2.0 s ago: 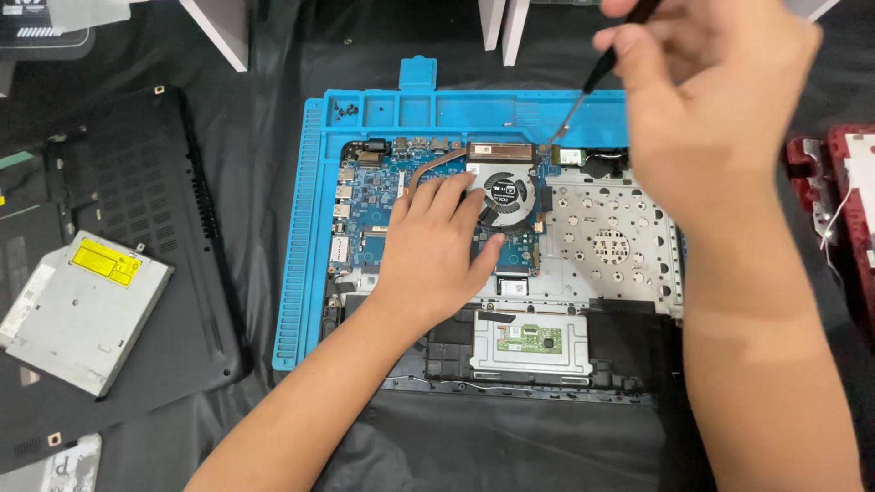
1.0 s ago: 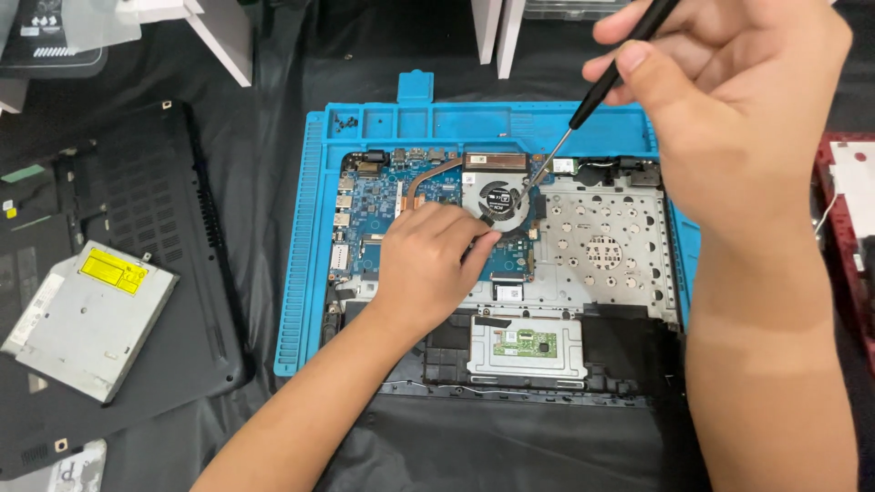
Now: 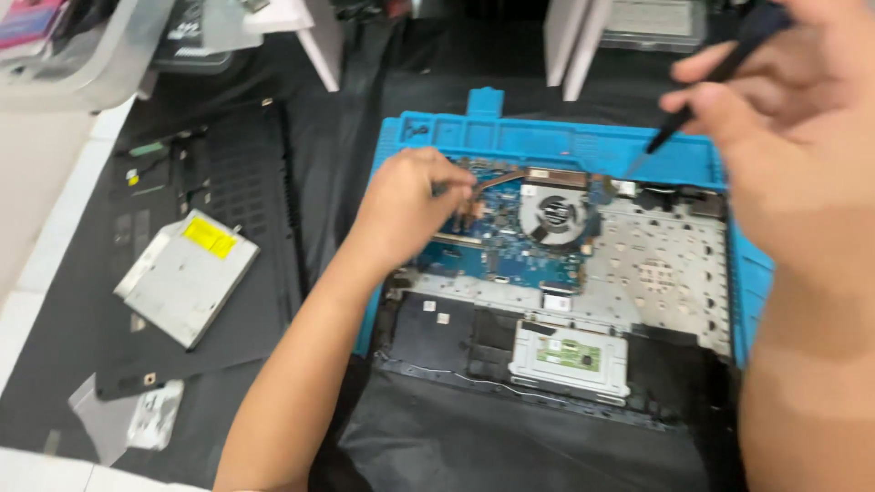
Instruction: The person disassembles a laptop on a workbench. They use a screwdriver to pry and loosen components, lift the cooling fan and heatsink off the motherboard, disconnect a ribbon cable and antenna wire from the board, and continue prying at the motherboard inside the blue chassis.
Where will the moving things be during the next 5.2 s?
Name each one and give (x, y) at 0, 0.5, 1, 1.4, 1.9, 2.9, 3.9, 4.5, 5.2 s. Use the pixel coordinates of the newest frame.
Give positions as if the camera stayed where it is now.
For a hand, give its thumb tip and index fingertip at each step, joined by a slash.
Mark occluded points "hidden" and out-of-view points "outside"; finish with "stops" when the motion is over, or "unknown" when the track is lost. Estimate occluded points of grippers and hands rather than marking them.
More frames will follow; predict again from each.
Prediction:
black screwdriver with blue cap: (673, 124) (694, 133) (719, 143) (677, 106) (690, 123) (682, 196) (685, 192) (695, 190) (699, 195)
left hand: (467, 192)/(471, 181) (443, 121)/(446, 117) (446, 122)/(444, 116) (486, 164)/(482, 157) (525, 258)/(522, 207) (584, 253)/(581, 250) (583, 249)/(576, 250) (578, 254)/(580, 242) (577, 257)/(584, 245)
right hand: (707, 87)/(755, 3) (734, 92)/(719, 84) (773, 94)/(758, 84) (721, 73)/(769, 5) (728, 89)/(734, 57) (649, 156)/(645, 84) (652, 150)/(671, 103) (670, 146)/(714, 133) (676, 145)/(720, 136)

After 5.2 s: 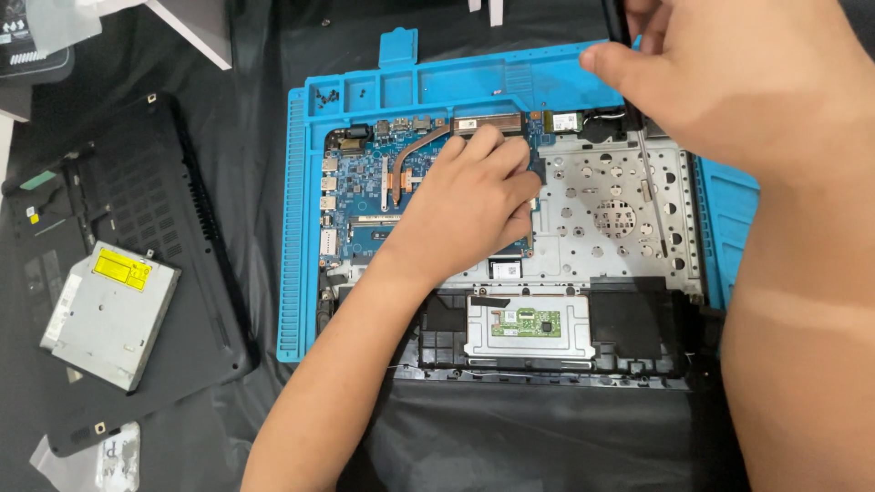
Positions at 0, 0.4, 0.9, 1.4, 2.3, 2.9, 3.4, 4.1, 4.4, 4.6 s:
black screwdriver with blue cap: (633, 118) (635, 115) (636, 112) (639, 113) (638, 115) (622, 168) (632, 173) (605, 217) stops
right hand: (595, 64)/(644, 39) (603, 64)/(651, 41) (600, 58)/(651, 44) (599, 55)/(659, 45) (596, 54)/(652, 50) (588, 127)/(571, 66) (596, 131)/(584, 63) (570, 199)/(555, 187) (563, 224)/(547, 217) (579, 235)/(548, 214)

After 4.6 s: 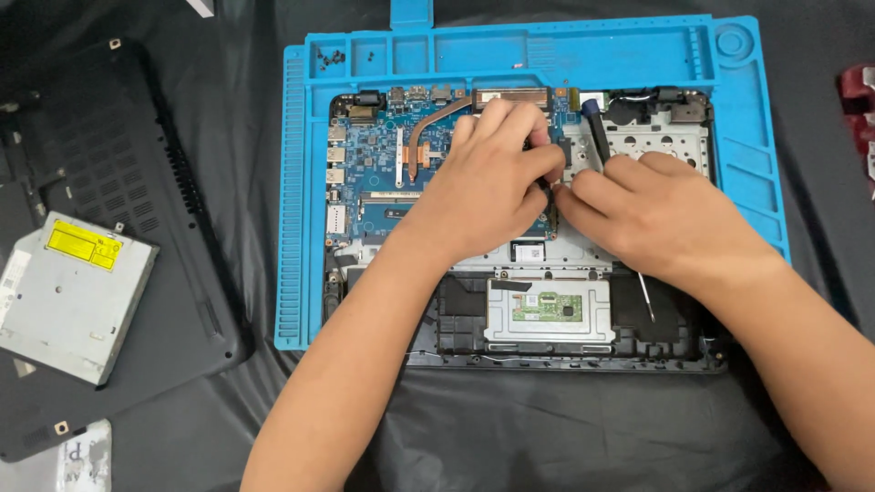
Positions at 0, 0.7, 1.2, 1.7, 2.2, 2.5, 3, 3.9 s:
silver and black laptop cooling fan: (516, 145) (516, 145) (516, 145) (516, 145) (513, 151) (514, 150) (512, 162) (401, 197)
left hand: (534, 188)/(544, 181) (536, 189)/(553, 170) (529, 187)/(540, 178) (523, 186)/(546, 123) (501, 150)/(490, 131) (505, 136)/(494, 108) (494, 147)/(480, 98) (377, 161)/(379, 115)
right hand: (598, 216)/(568, 193) (587, 218)/(568, 200) (584, 191)/(575, 184) (592, 171)/(580, 164) (567, 193)/(558, 157) (569, 198)/(558, 158) (568, 198)/(557, 154) (562, 191)/(559, 161)

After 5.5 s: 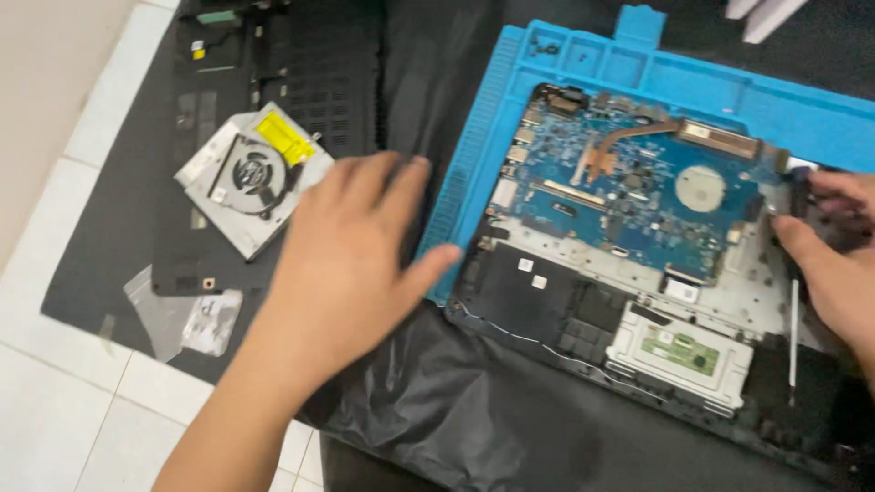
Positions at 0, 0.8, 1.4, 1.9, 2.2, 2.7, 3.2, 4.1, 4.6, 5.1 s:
black screwdriver with blue cap: (797, 271) (793, 273) (858, 249) outside outside outside outside outside outside outside
left hand: (447, 256)/(412, 169) (680, 281)/(704, 229) (677, 279)/(699, 224) (687, 294)/(714, 225) (779, 269)/(813, 187) (794, 235)/(824, 191) (788, 239)/(815, 192) outside outside outside
right hand: (797, 227)/(830, 202) (797, 215)/(833, 165) outside outside outside outside outside outside outside outside

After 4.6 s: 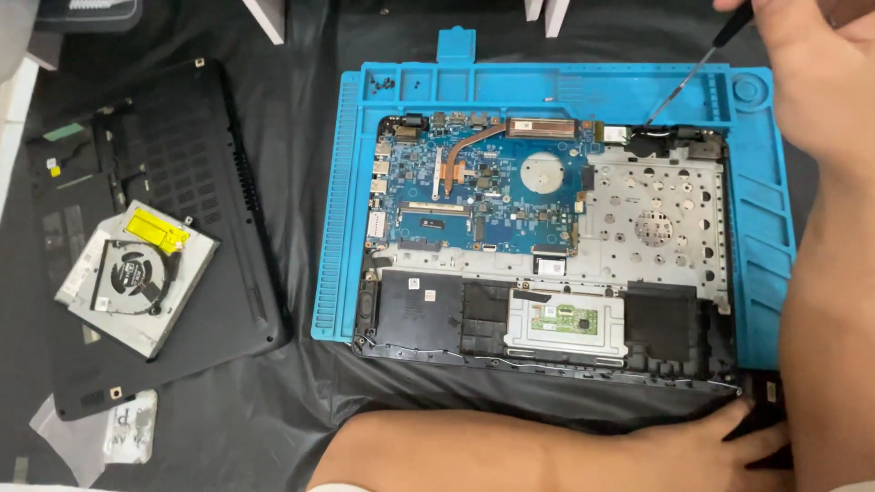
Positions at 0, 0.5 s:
black screwdriver with blue cap: (729, 30) (716, 47)
left hand: outside/(793, 491) outside

